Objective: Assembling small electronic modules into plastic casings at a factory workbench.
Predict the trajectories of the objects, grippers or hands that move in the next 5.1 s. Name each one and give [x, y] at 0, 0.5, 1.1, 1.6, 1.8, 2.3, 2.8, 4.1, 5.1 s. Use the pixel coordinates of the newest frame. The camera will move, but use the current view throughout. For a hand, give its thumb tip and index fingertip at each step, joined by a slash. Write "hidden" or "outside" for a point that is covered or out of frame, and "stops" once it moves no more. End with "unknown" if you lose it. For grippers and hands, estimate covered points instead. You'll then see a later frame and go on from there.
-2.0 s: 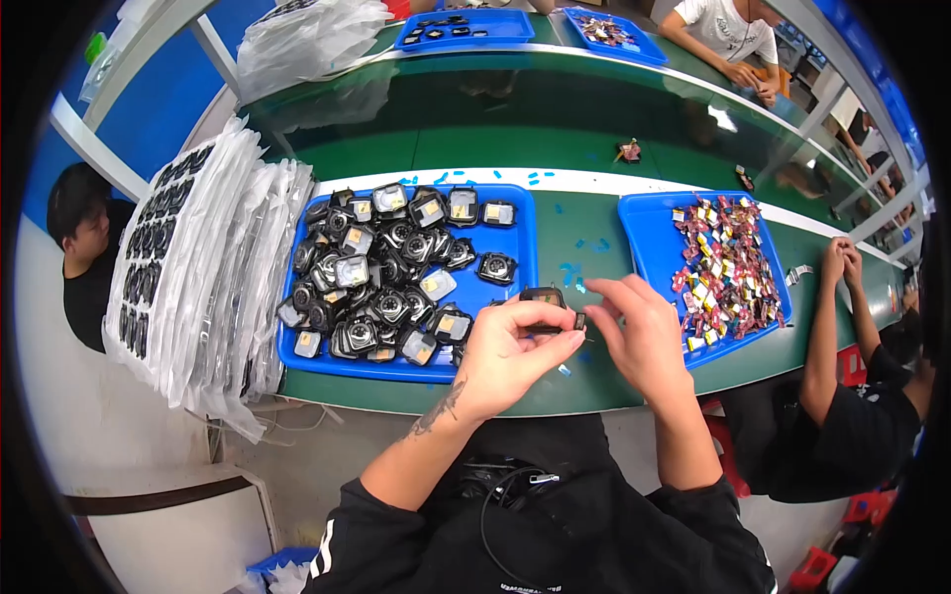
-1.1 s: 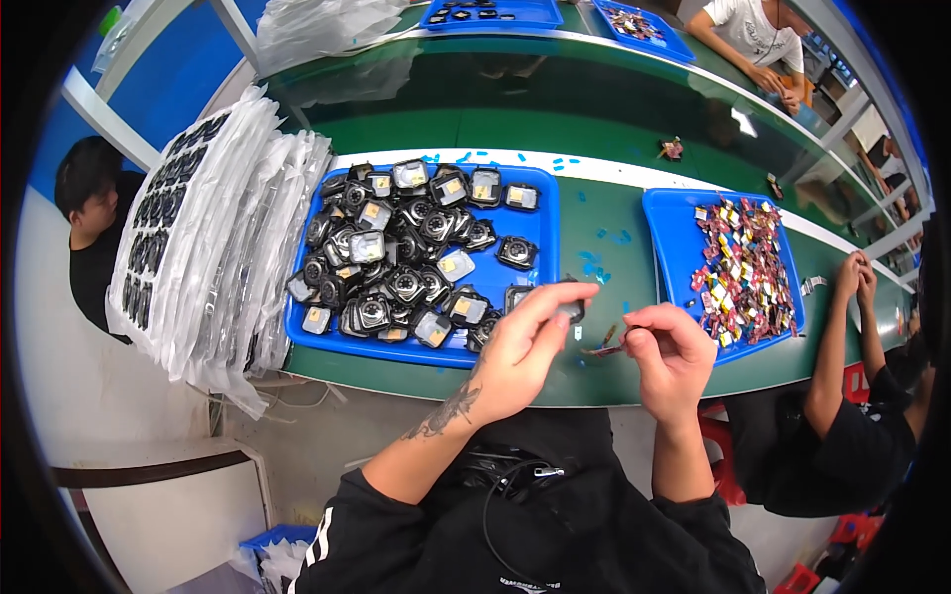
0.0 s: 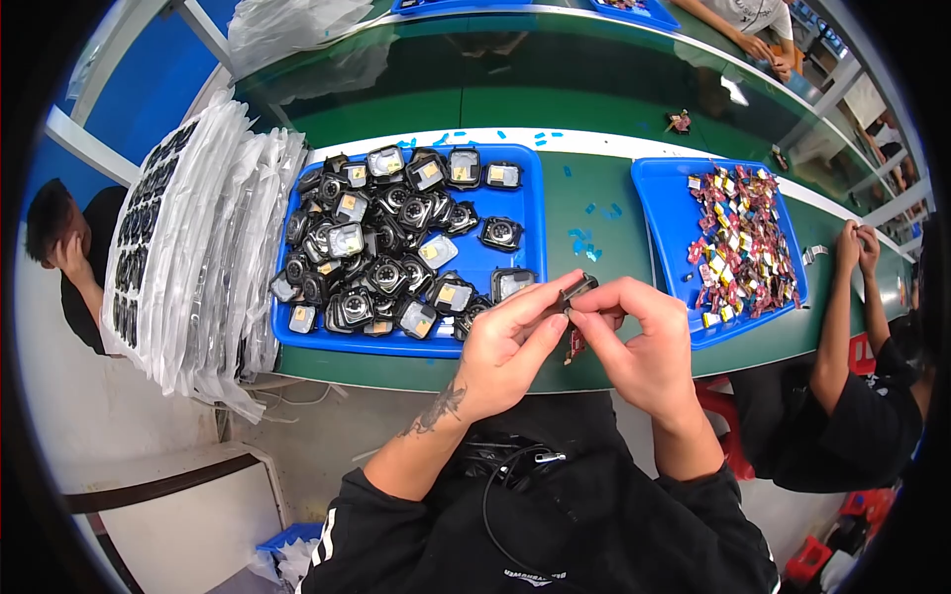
black plastic watch casing: [576, 290] [588, 299] [559, 287] [563, 317] [564, 330] [565, 357] [568, 330] [547, 244] [597, 99]
red circuit module with battery: [574, 339] [578, 341] [547, 339] [568, 356] [576, 363] [573, 383] [574, 355] [551, 272] [599, 102]
left hand: [560, 321]/[573, 275] [560, 322]/[576, 278] [544, 307]/[566, 289] [549, 342]/[579, 317] [553, 353]/[578, 330] [547, 391]/[563, 379] [558, 362]/[581, 337] [489, 307]/[492, 266] [483, 319]/[488, 260]
right hand: [581, 313]/[585, 305] [582, 307]/[620, 306] [551, 377]/[576, 329] [572, 361]/[587, 341] [590, 365]/[603, 339] [597, 383]/[599, 374] [592, 355]/[609, 321] [586, 253]/[592, 199] [504, 294]/[504, 257]

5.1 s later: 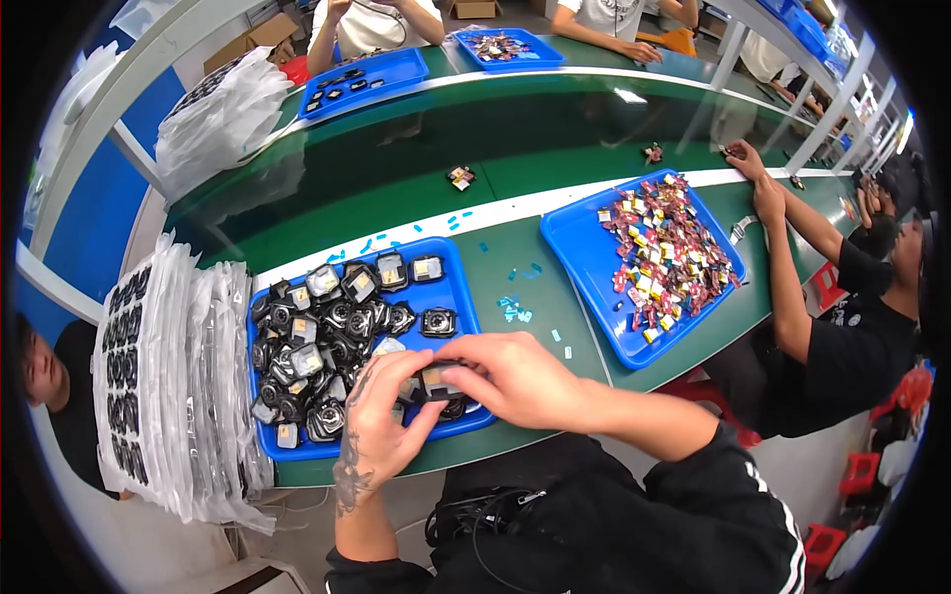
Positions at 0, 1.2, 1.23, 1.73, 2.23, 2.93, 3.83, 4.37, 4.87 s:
black plastic watch casing: [419, 385] [514, 355] [509, 356] [501, 391] [497, 401] [504, 409] [476, 373] [491, 380] [499, 384]
red circuit module with battery: hidden [550, 356] [544, 355] [541, 413] [537, 410] [539, 401] [509, 399] [506, 414] [508, 412]
left hand: [438, 403]/[425, 354] [579, 377]/[569, 351] [575, 378]/[564, 353] [553, 414]/[544, 402] [530, 416]/[527, 403] [535, 416]/[530, 407] [496, 390]/[466, 334] [498, 403]/[496, 350] [497, 404]/[499, 358]
right hand: [448, 380]/[439, 347] [590, 353]/[587, 342] [587, 355]/[585, 344] [567, 384]/[563, 380] [544, 386]/[541, 397] [532, 353]/[529, 366] [532, 378]/[524, 367] [510, 388]/[509, 380] [511, 393]/[525, 385]

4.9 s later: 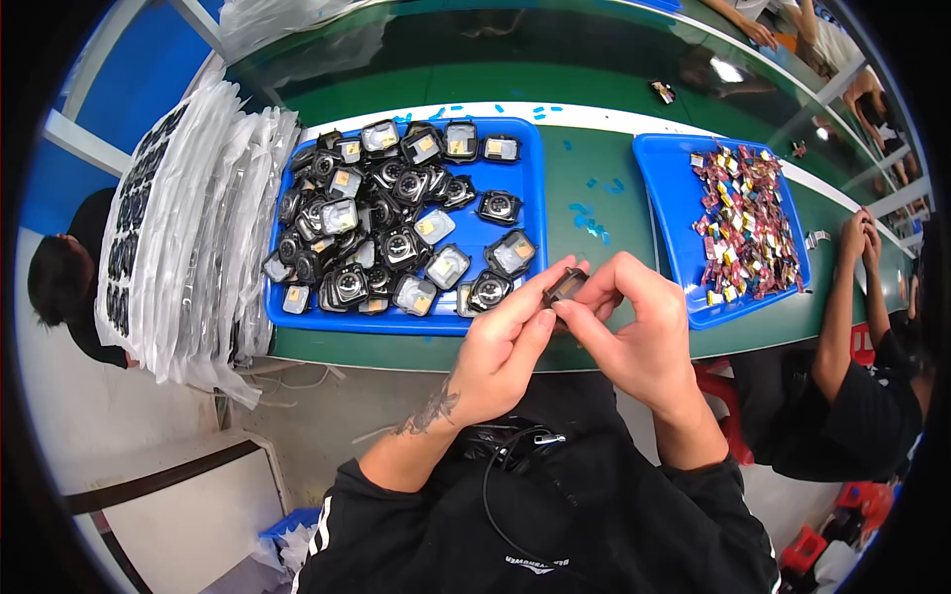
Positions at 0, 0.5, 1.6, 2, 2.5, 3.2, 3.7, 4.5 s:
black plastic watch casing: [566, 287] [556, 268] [554, 308] [562, 297] [556, 295] [539, 72] [611, 76] [611, 76]
red circuit module with battery: [565, 324] [568, 316] [582, 322] [577, 315] [570, 313] [528, 80] [608, 81] [608, 81]
black plastic watch casing: [447, 267] [447, 267] [447, 267] [447, 267] [447, 267] [438, 234] [415, 266] [514, 276]
left hand: [550, 313]/[566, 263] [535, 286]/[545, 241] [559, 335]/[567, 317] [561, 331]/[574, 294] [559, 324]/[571, 294] [461, 274]/[447, 264] [423, 267]/[420, 239] [516, 274]/[522, 241]
right hand: [568, 306]/[588, 301] [574, 337]/[592, 317] [573, 337]/[588, 297] [579, 319]/[611, 295] [570, 316]/[592, 267] [543, 84]/[570, 75] [695, 143]/[696, 139] [715, 232]/[720, 218]

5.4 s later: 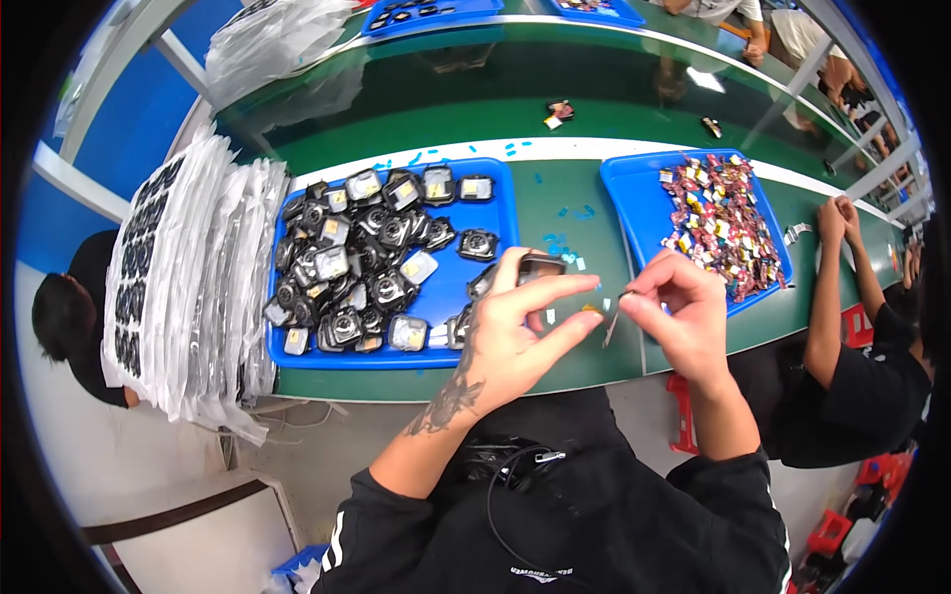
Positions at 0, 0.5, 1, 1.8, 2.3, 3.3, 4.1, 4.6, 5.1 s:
black plastic watch casing: [539, 269] [541, 305] [534, 307] [548, 300] [564, 292] [561, 295] [561, 295] [564, 308] [535, 283]
red circuit module with battery: [611, 316] [592, 340] [575, 321] [593, 335] [572, 322] [573, 325] [561, 327] [551, 346] [539, 328]
left hand: [589, 320]/[589, 285] [579, 347]/[578, 329] [570, 343]/[567, 329] [556, 320]/[576, 292] [553, 323]/[537, 256] [551, 330]/[543, 276] [550, 329]/[543, 278] [543, 335]/[542, 287] [515, 305]/[502, 258]
right hand: [622, 302]/[633, 294] [596, 323]/[593, 322] [577, 315]/[588, 311] [621, 310]/[620, 304] [582, 310]/[575, 293] [562, 311]/[563, 304] [559, 313]/[562, 305] [570, 321]/[592, 322] [552, 343]/[562, 311]

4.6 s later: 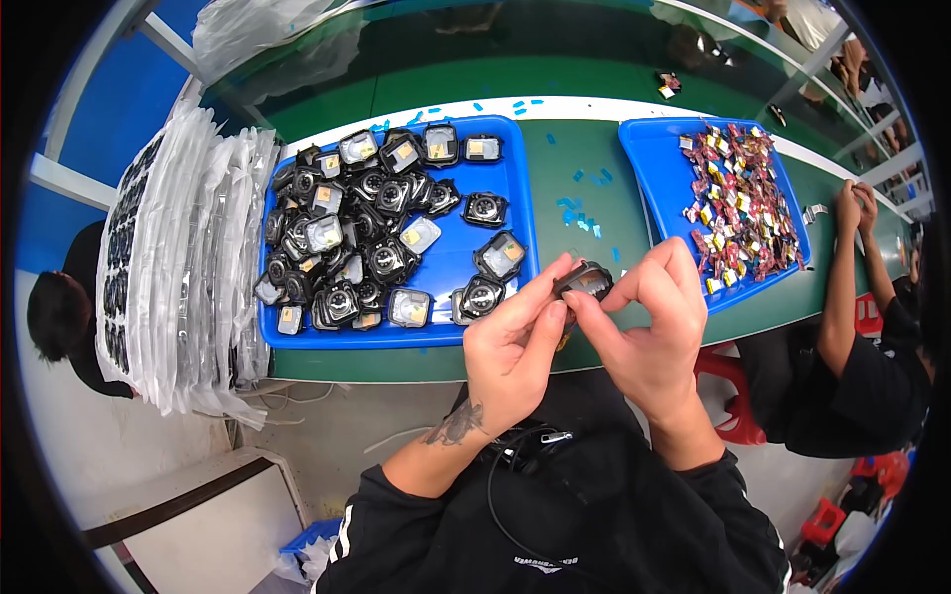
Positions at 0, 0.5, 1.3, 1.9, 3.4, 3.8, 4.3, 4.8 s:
black plastic watch casing: [582, 282] [547, 255] [549, 307] [560, 335] [545, 298] [523, 50] [625, 63] [625, 63]
red circuit module with battery: [568, 324] [552, 304] [560, 330] [564, 333] [537, 308] [509, 53] [617, 59] [617, 59]
black plastic watch casing: hidden hidden hidden hidden hidden hidden [448, 239] [500, 271]
left hand: [558, 310]/[557, 258] [529, 279]/[514, 225] [548, 331]/[562, 309] [551, 349]/[556, 338] [545, 317]/[547, 263] [500, 258]/[482, 239] [460, 243]/[455, 228] [512, 275]/[502, 253]
right hand: [588, 296]/[613, 299] [568, 320]/[580, 285] [588, 316]/[581, 307] [588, 323]/[591, 294] [557, 310]/[571, 271] [536, 70]/[549, 51] [581, 65]/[594, 62] [703, 230]/[695, 208]

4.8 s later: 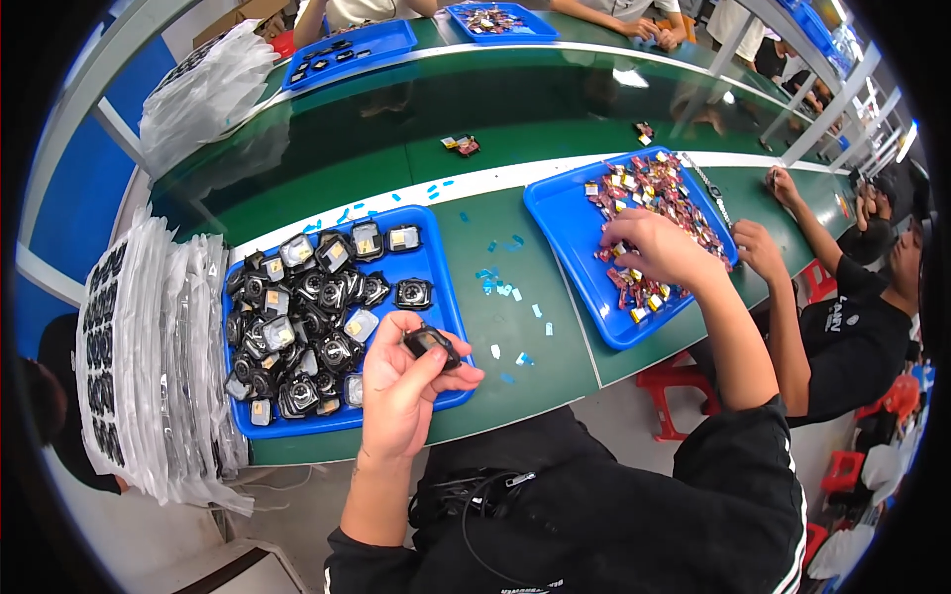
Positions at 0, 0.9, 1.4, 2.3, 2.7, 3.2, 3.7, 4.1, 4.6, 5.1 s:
black plastic watch casing: [431, 347] [452, 353] [501, 361] [495, 392] [471, 363] [468, 360] [454, 367] [468, 347] [485, 329] [488, 330]
red circuit module with battery: hidden [631, 257] [547, 381] [544, 371] [514, 352] [511, 353] [497, 354] [526, 324] [507, 352] [503, 375]
left hand: [441, 349]/[430, 332] [455, 351]/[452, 320] [550, 368]/[541, 366] [533, 390]/[533, 380] [507, 351]/[509, 348] [499, 348]/[501, 345] [485, 348]/[486, 344] [471, 341]/[464, 304] [481, 355]/[476, 295] [482, 361]/[482, 307]
right hand: [621, 265]/[609, 247] [624, 259]/[634, 248] [578, 374]/[562, 368] [527, 321]/[524, 328] [535, 294]/[530, 282] [526, 325]/[518, 306] [534, 309]/[525, 288] [545, 326]/[542, 312] [503, 345]/[499, 333] [498, 348]/[499, 338]

